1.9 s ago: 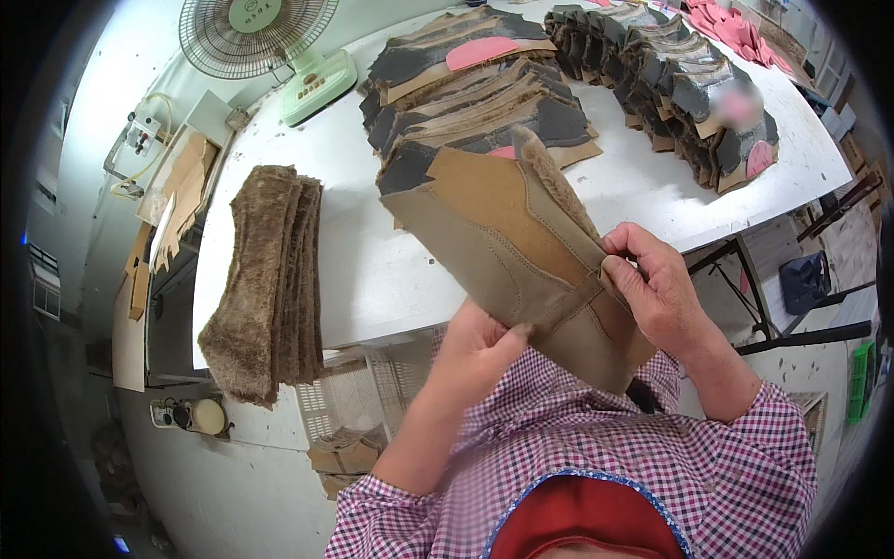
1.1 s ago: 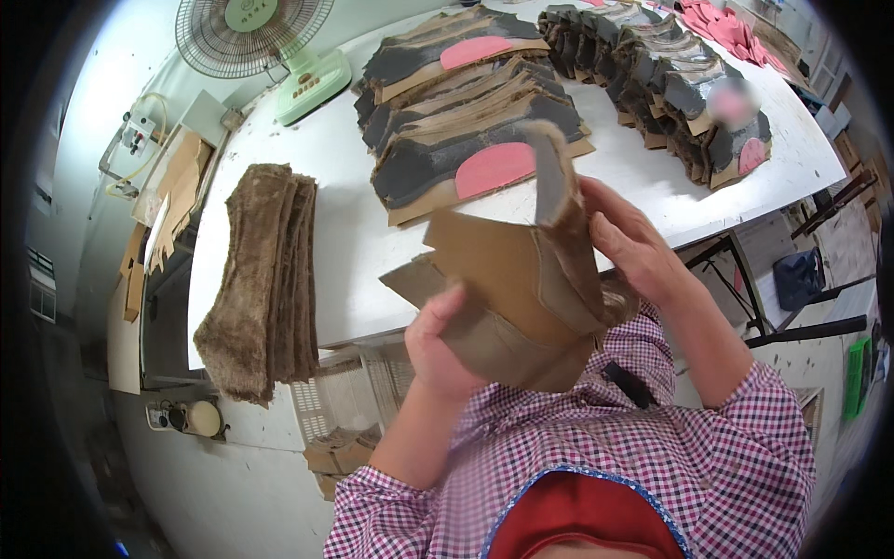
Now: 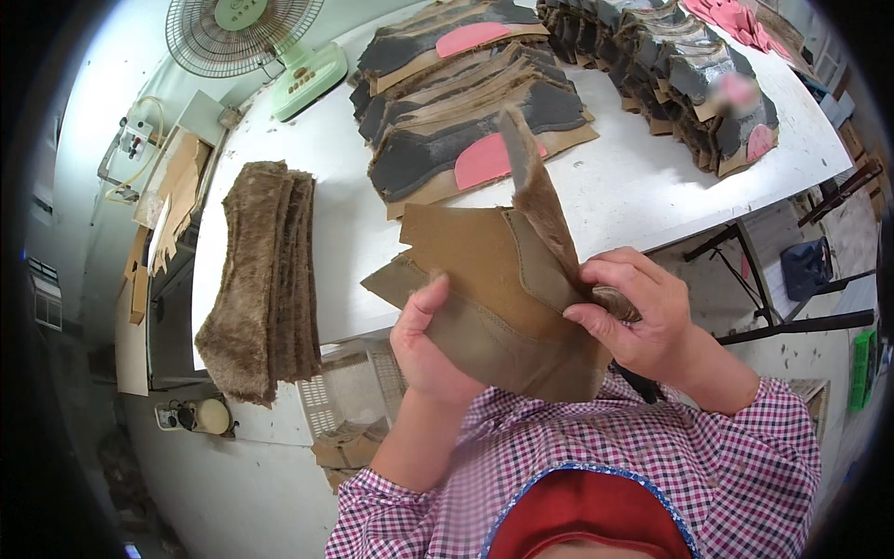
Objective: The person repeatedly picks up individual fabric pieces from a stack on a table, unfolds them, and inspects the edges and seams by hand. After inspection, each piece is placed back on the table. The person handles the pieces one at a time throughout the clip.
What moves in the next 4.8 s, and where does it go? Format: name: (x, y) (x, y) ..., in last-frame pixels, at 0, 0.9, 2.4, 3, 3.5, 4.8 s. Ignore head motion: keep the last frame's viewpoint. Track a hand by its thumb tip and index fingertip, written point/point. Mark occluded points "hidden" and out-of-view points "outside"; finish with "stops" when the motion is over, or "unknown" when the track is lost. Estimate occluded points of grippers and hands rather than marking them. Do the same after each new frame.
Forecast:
tan and brown stitched leather boot upper: (500, 305) (503, 301) (542, 317) (547, 272) (496, 256) (475, 241)
brown fur lining with grey backing: (548, 217) (550, 214) (549, 239) (640, 313) (612, 263) (566, 239)
left hand: (422, 286)/(465, 239) (469, 301)/(491, 255) (525, 311)/(545, 271) (570, 361)/(578, 320) (512, 353)/(524, 293) (512, 325)/(519, 269)
right hand: (573, 311)/(584, 276) (581, 304)/(597, 286) (603, 275)/(625, 296) (610, 153)/(575, 168) (627, 226)/(611, 230) (600, 322)/(608, 298)

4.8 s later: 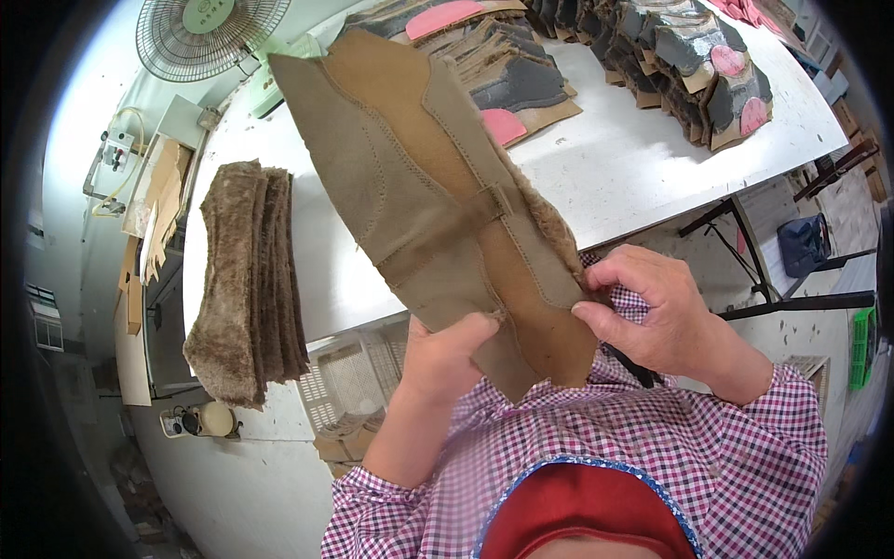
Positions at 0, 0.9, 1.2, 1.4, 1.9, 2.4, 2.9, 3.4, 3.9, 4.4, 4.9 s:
tan and brown stitched leather boot upper: (447, 231) (445, 227) (450, 223) (445, 215) (461, 217) (483, 215) (528, 218) (552, 230) (444, 238) (451, 234) (355, 167)
brown fur lining with grey backing: (545, 224) (550, 224) (553, 224) (558, 212) (567, 202) (571, 189) (608, 141) (553, 179) (501, 216) (525, 226) hidden
left hand: (491, 318)/(497, 258) (522, 297)/(496, 256) (528, 298)/(505, 256) (538, 304)/(512, 262) (553, 315)/(531, 272) (571, 317)/(547, 272) (590, 333)/(574, 292) (587, 347)/(574, 310) (495, 281)/(480, 240) (499, 281)/(482, 238) (447, 252)/(429, 213)
right hand: (586, 311)/(593, 285) (572, 300)/(585, 283) (574, 300)/(586, 287) (574, 294)/(584, 275) (582, 298)/(589, 283) (593, 273)/(593, 282) (612, 210)/(608, 223) (635, 153)/(642, 176) (605, 238)/(599, 222) (584, 311)/(614, 322) (584, 243)/(583, 311)

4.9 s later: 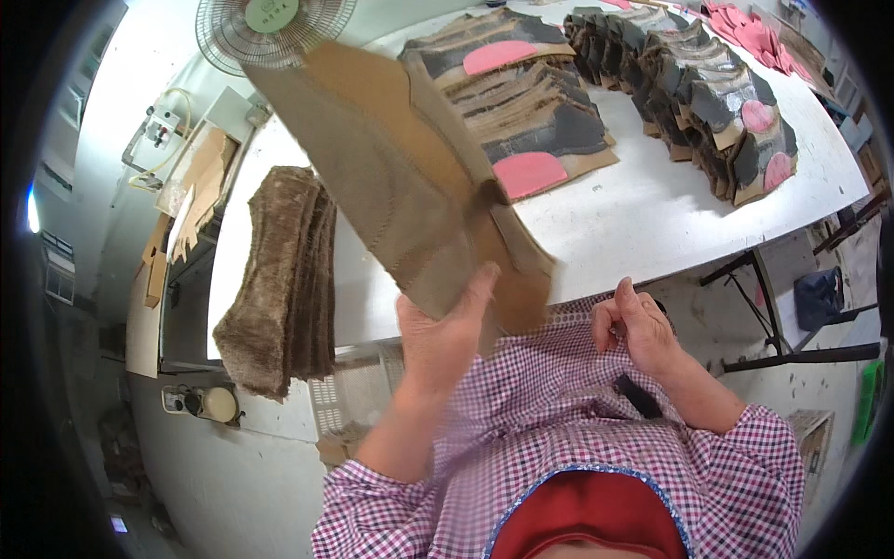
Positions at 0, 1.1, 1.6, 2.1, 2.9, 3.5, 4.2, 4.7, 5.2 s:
tan and brown stitched leather boot upper: (412, 196) (556, 311) hidden hidden hidden hidden hidden hidden hidden
brown fur lining with grey backing: hidden (553, 268) (547, 273) (560, 273) (581, 261) (561, 266) (549, 267) (266, 276) (261, 272)
left hand: (487, 283)/(474, 246) (531, 324)/(523, 302) (454, 266)/(455, 268) (456, 267)/(447, 268) (577, 263)/(563, 217) (621, 278)/(620, 230) (578, 249)/(560, 235) (248, 249)/(249, 260) (306, 199)/(286, 183)
right hand: (608, 286)/(600, 348) (559, 281)/(551, 259) (557, 312)/(545, 277) (548, 310)/(546, 262) (658, 224)/(662, 214) (660, 224)/(658, 215) (657, 238)/(659, 197) (659, 229)/(662, 199) (632, 210)/(629, 185)

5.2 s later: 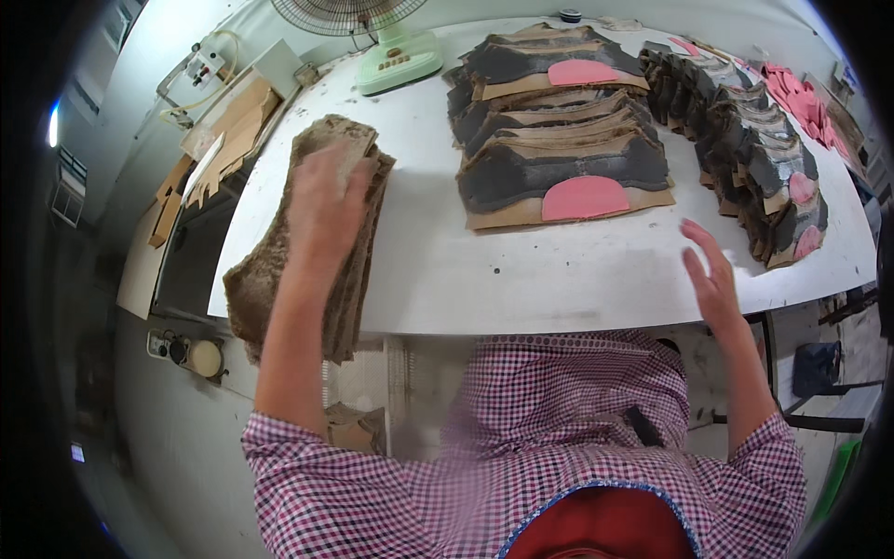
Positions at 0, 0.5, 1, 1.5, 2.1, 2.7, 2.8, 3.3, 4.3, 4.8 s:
tan and brown stitched leather boot upper: (570, 193) (567, 200) (556, 187) (585, 318) (548, 268) (572, 316) (566, 308) (569, 291) (573, 306) (571, 328)
brown fur lining with grey backing: hidden hidden (592, 239) (630, 294) (668, 247) (647, 308) (647, 294) (654, 233) (640, 247) (658, 285)
left hand: (365, 169)/(343, 148) (532, 204)/(538, 197) (561, 192)/(556, 180) (596, 250)/(632, 236) (567, 308)/(585, 275) (569, 345)/(595, 303) (569, 341)/(591, 299) (582, 354)/(604, 311) (536, 251)/(567, 230) (540, 287)/(584, 268)
right hand: (682, 253)/(682, 229) (599, 169)/(579, 184) (614, 208)/(602, 203) (674, 301)/(647, 287) (689, 274)/(674, 273) (629, 287)/(627, 274) (660, 279)/(665, 262) (657, 331)/(656, 311) (660, 323)/(661, 323) (682, 261)/(649, 242)

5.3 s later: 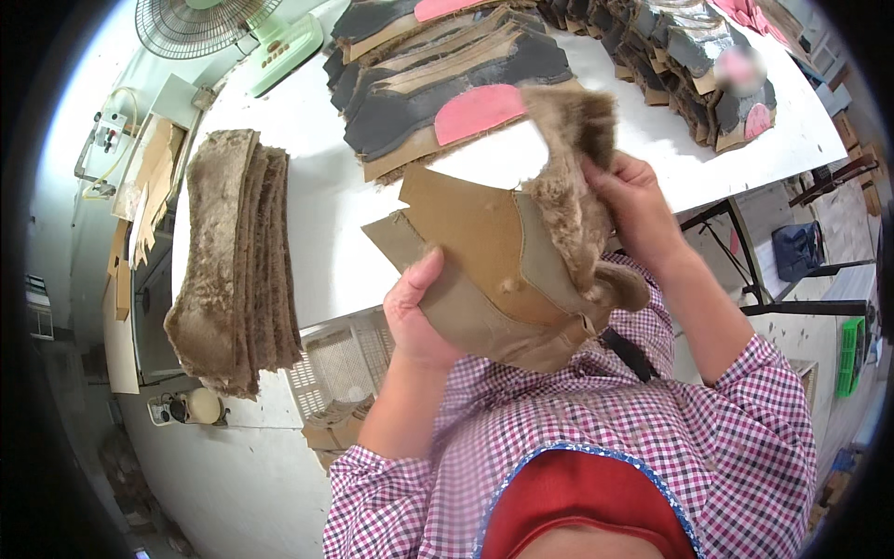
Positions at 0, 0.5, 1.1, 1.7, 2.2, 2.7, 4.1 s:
tan and brown stitched leather boot upper: (492, 279) (505, 282) (485, 279) (483, 282) (503, 287) (524, 294) (572, 239)
brown fur lining with grey backing: (576, 203) (544, 199) (539, 180) (527, 182) (518, 210) (538, 219) (640, 324)
left hand: (417, 257)/(458, 214) (425, 251)/(457, 208) (417, 264)/(461, 211) (451, 274)/(481, 229) (475, 283)/(506, 233) (487, 277)/(513, 230) (505, 283)/(539, 255)
right hand: (579, 167)/(563, 168) (565, 193)/(564, 170) (562, 286)/(575, 258) (566, 266)/(579, 253) (564, 275)/(578, 263) (582, 251)/(590, 246) (640, 123)/(626, 130)

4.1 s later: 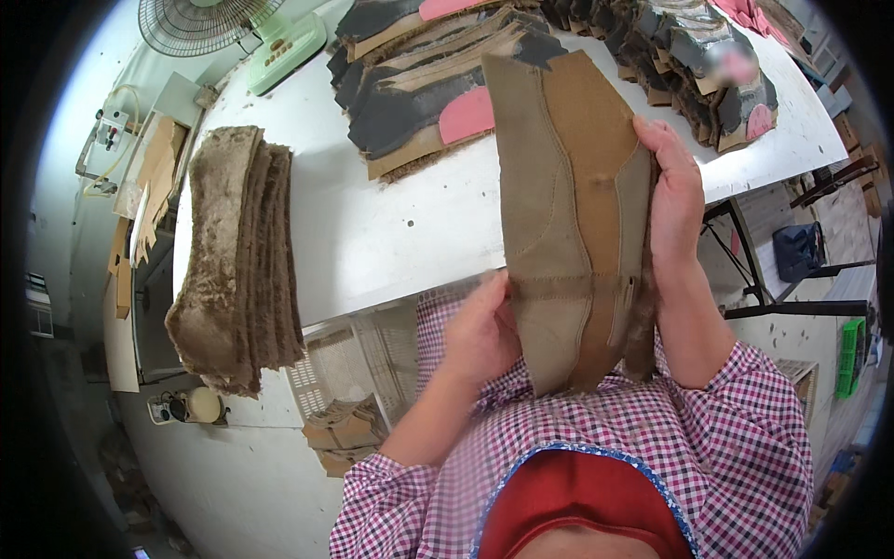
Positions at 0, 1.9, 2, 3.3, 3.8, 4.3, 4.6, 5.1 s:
tan and brown stitched leather boot upper: (576, 238) (453, 226) (454, 227) (455, 208) (469, 197) (492, 191) (508, 188) (544, 196)
brown fur lining with grey backing: (643, 321) (535, 200) (539, 201) (549, 198) (564, 197) (576, 177) (592, 152) (630, 143)
left hand: (509, 282)/(542, 254) (494, 327)/(503, 259) (495, 327)/(503, 259) (546, 298)/(525, 267) (552, 306)/(531, 267) (564, 312)/(546, 274) (577, 309)/(562, 272) (591, 324)/(578, 292)
right hand: (642, 123)/(628, 130) (581, 287)/(591, 255) (582, 290)/(591, 257) (583, 293)/(586, 277) (586, 283)/(585, 270) (589, 274)/(586, 259) (600, 275)/(599, 263) (621, 210)/(618, 198)

